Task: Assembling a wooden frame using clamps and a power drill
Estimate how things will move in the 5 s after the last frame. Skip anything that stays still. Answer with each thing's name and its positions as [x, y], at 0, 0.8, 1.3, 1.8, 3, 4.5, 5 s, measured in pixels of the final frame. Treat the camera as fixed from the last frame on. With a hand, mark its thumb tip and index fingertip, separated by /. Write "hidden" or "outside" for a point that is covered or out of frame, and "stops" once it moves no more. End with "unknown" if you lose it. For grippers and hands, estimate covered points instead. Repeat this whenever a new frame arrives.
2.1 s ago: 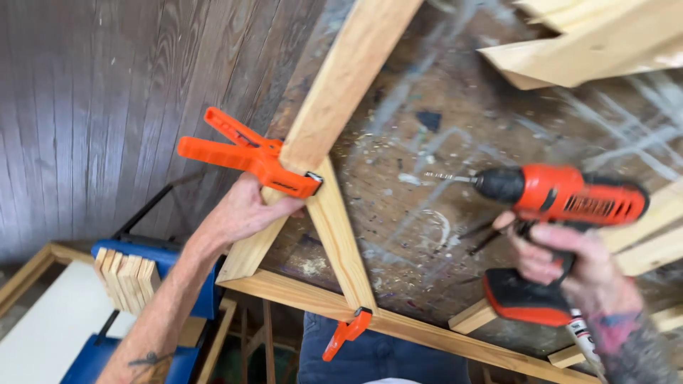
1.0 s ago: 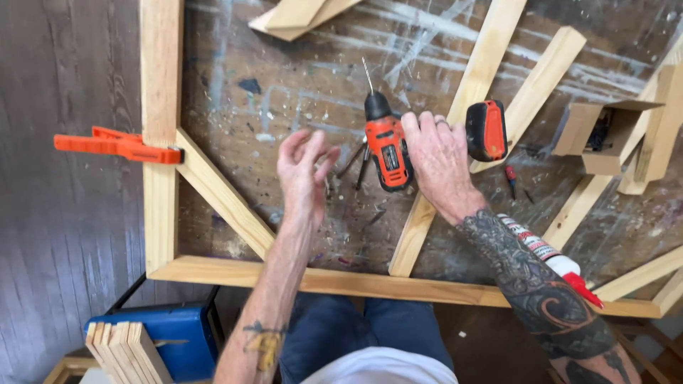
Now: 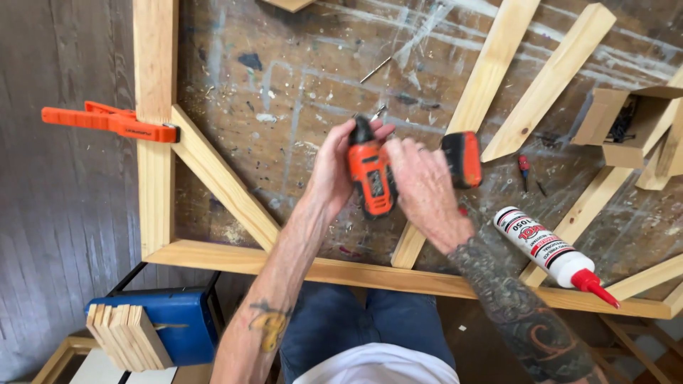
orange and black cordless drill: [386, 173] [339, 263] [348, 252] [358, 259] [368, 283] [348, 103] [308, 69]
long screwdriver bit with silver holder: [368, 159] [368, 159] [413, 186] [383, 212] [349, 206] [253, 114] [223, 111]
left hand: [351, 121]/[380, 119] [355, 288]/[349, 253] [364, 284]/[364, 264] [374, 283]/[371, 266] [357, 280]/[369, 267] [201, 162]/[170, 142] [179, 163]/[182, 157]
right hand: [413, 182]/[391, 147] [366, 161]/[384, 164] [401, 195]/[396, 187] [374, 225]/[369, 217] [398, 278]/[376, 231] [327, 130]/[331, 138] [293, 97]/[287, 107]

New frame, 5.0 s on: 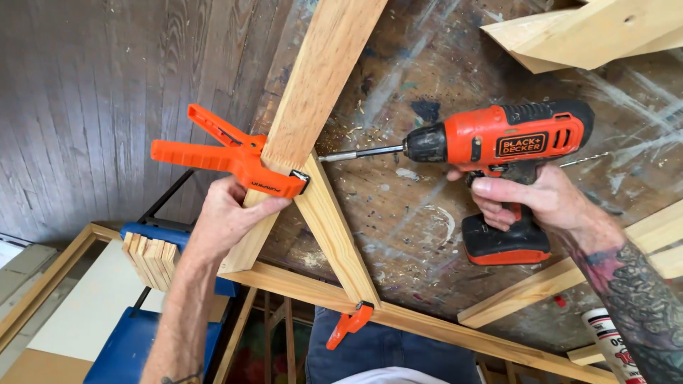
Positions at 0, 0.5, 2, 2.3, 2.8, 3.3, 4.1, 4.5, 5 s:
orange and black cordless drill: [510, 155] [496, 141] [499, 139] [521, 150] [520, 306] [504, 307] [504, 290] [503, 285] [506, 317]
long screwdriver bit with silver holder: [361, 154] [355, 152] [361, 157] [376, 152] [422, 288] [414, 292] [414, 283] [414, 280] [418, 307]
left hand: [289, 202]/[288, 185] [289, 203]/[292, 198] [295, 205]/[296, 206] [294, 202]/[298, 198] [340, 291]/[327, 270] [353, 305]/[347, 280] [347, 284]/[346, 282] [349, 293]/[343, 276] [345, 301]/[348, 282]
right hand: [478, 189]/[451, 181] [478, 172]/[456, 179] [468, 167]/[475, 179] [500, 181]/[476, 187] [502, 324]/[492, 322] [486, 324]/[476, 324] [486, 307]/[494, 314] [486, 302]/[491, 312] [485, 326]/[503, 349]

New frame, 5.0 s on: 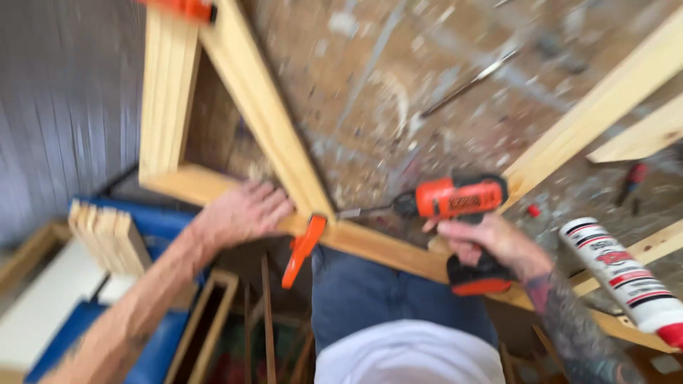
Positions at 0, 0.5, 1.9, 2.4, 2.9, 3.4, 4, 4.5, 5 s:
orange and black cordless drill: [461, 209] [519, 317] [494, 351] [504, 351] [515, 357] [512, 344] [566, 268] [524, 171] [490, 60]
long screwdriver bit with silver holder: [365, 211] [435, 255] [460, 297] [473, 297] [485, 302] [469, 276] [437, 169] [365, 102] [340, 26]
black screw: hidden hidden hidden hidden hidden outside [351, 125] [284, 83] [275, 25]
left hand: [286, 219]/[290, 199] outside outside outside outside outside [380, 143]/[380, 139] [273, 69]/[265, 55] [266, 7]/outside
right hand: [439, 222]/[460, 247] [497, 328]/[474, 309] [483, 360]/[480, 364] [495, 359]/[489, 374] [511, 366]/[497, 382] [499, 359]/[492, 363] [544, 284]/[498, 242] [488, 192]/[458, 182] [461, 81]/[428, 81]

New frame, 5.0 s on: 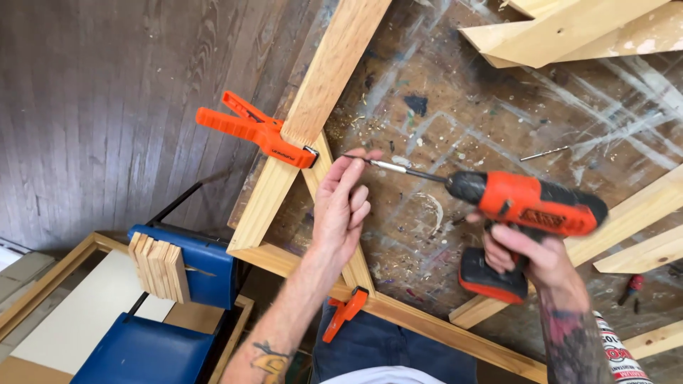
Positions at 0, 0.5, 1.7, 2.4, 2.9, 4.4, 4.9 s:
orange and black cordless drill: [521, 219] [523, 128] [509, 120] [500, 123] [494, 121] [542, 281] [518, 337]
long screwdriver bit with silver holder: [408, 171] [397, 126] [390, 132] [385, 135] [383, 134] [430, 248] [422, 307]
black screw: [355, 158] [351, 132] [343, 142] [341, 145] [340, 144] hidden hidden
left hand: [360, 164]/[366, 156] [362, 142]/[362, 120] [311, 178]/[292, 166] [311, 176]/[291, 164] [311, 174]/[291, 164] [338, 267]/[351, 260] [389, 312]/[399, 294]
right hand: [498, 231]/[472, 219] [499, 153]/[473, 153] [484, 147]/[481, 156] [479, 146]/[471, 155] [475, 145]/[467, 149] [525, 298]/[501, 288] [497, 350]/[481, 343]

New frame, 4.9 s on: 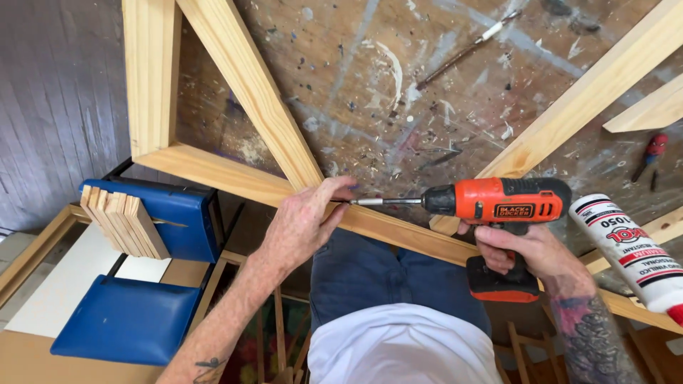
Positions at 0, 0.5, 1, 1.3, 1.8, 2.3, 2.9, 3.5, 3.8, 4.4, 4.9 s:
orange and black cordless drill: [504, 215] [513, 214] [501, 164] [500, 170] [494, 171] [489, 168] [483, 166] [474, 170] [468, 170] [462, 172] [459, 169]
long screwdriver bit with silver holder: [386, 201] [396, 205] [388, 178] [392, 177] [389, 175] [383, 176] [380, 176] [374, 179] [369, 180] [362, 182] [360, 179]
black screw: [340, 201] [354, 210] hidden hidden hidden [345, 187] [341, 186] [337, 189] [335, 189] [332, 191] hidden
left hand: [343, 208]/[351, 181] [354, 216]/[365, 194] [351, 191]/[359, 175] [354, 190]/[366, 179] [350, 185]/[366, 174] [254, 191]/[230, 188] [299, 193]/[293, 183] [299, 192]/[292, 182] [301, 192]/[290, 188] [300, 192]/[293, 185] [307, 194]/[290, 177]
right hand: [477, 234]/[459, 233] [489, 235]/[471, 231] [477, 188]/[461, 193] [481, 190]/[466, 196] [476, 188]/[462, 194] [469, 186]/[464, 193] [464, 188]/[458, 196] [456, 190]/[466, 200] [451, 191]/[451, 200] [443, 192]/[444, 197] [440, 188]/[442, 199]

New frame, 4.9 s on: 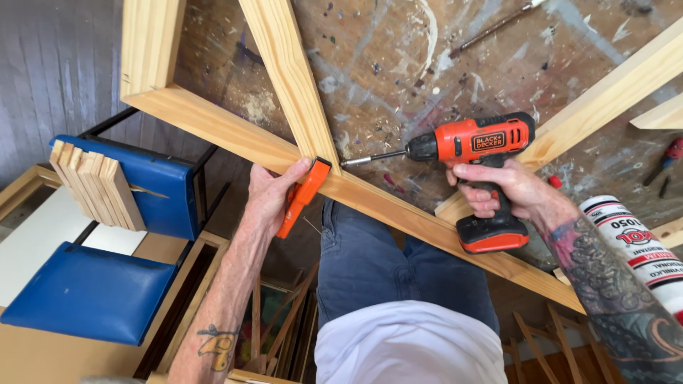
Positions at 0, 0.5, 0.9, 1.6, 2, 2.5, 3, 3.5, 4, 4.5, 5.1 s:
orange and black cordless drill: [480, 156] [475, 160] [477, 157] [477, 158] [595, 16] outside outside outside outside outside outside
long screwdriver bit with silver holder: [374, 158] [371, 161] [374, 161] [371, 161] outside outside outside outside outside outside outside
left hand: [315, 169]/[296, 150] [311, 173]/[294, 156] [309, 177]/[293, 161] [311, 169]/[294, 151] [228, 125]/[193, 116] outside outside outside outside outside [195, 1]/outside
right hand: [458, 173]/[458, 186] [455, 172]/[458, 185] [457, 171]/[456, 184] [462, 177]/[457, 185] [553, 49]/[514, 59] outside outside outside outside outside outside

